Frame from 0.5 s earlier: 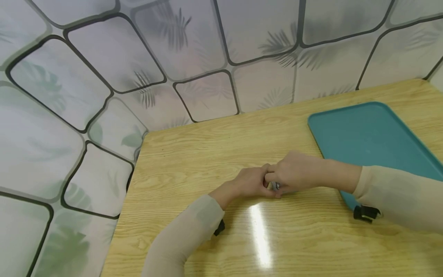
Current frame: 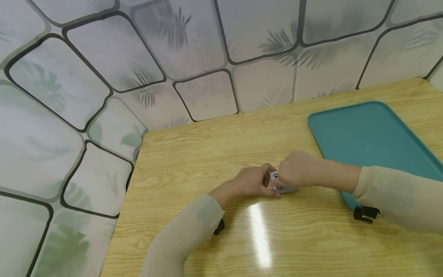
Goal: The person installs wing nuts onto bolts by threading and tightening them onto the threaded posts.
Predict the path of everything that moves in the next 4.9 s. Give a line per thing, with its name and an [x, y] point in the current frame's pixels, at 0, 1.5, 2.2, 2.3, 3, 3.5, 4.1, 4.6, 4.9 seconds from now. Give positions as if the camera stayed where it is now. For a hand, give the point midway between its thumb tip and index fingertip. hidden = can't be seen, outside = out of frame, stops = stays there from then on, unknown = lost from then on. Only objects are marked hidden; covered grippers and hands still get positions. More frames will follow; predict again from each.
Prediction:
right hand: [283, 182] [282, 184] [280, 182] [278, 185] [282, 186] [277, 188] [275, 188] [282, 185] [278, 187]

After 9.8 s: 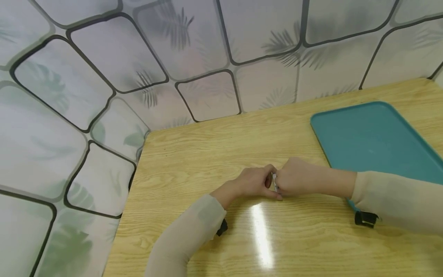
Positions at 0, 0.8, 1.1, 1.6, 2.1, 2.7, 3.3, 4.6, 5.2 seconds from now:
right hand: [284, 188] [282, 187] [278, 185] [283, 188] [280, 190] [284, 186] [282, 190] [320, 167] [367, 172]

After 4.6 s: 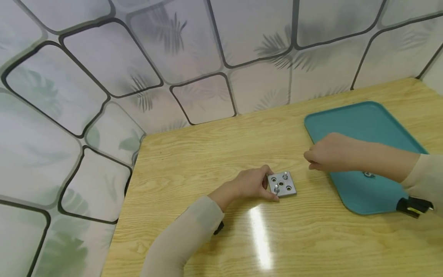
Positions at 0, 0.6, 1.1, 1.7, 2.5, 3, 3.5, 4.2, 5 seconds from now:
silver wing nut: [369, 175] [369, 175] [367, 172] [366, 171] [319, 162] [293, 167] [284, 176] stops
right hand: [313, 167] [359, 170] [368, 175] [363, 175] [321, 163] [298, 165] [289, 169] unknown

